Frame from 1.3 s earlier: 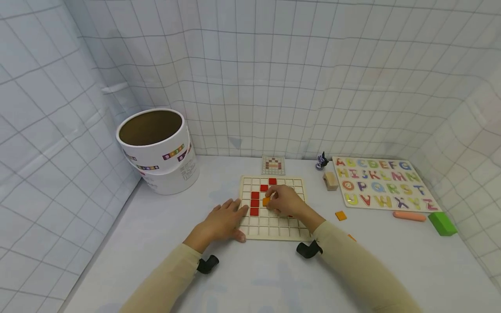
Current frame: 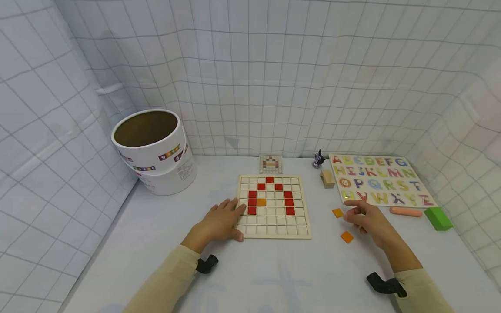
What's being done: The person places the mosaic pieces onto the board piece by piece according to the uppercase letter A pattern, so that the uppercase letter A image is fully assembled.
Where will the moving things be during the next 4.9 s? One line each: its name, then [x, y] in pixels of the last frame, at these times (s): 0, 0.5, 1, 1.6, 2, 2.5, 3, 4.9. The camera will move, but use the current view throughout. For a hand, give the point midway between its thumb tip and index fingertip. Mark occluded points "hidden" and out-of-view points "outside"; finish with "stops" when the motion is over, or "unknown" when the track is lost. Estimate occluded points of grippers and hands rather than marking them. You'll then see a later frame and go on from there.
orange square mosaic tile: [338, 213] [338, 213] [336, 213] [341, 202] [306, 194] [271, 203] stops
right hand: [335, 208] [329, 213] [328, 214] [332, 200] [298, 194] [265, 203] [265, 202] [333, 234]

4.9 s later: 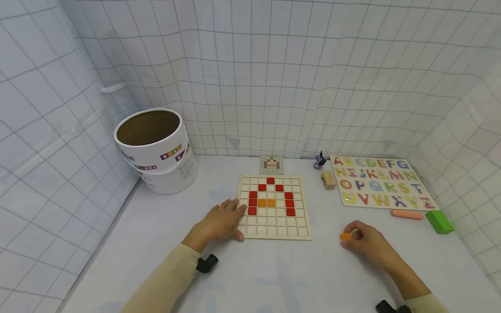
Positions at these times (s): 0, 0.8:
orange square mosaic tile: [345, 237] [283, 201]
right hand: [333, 235] [277, 200]

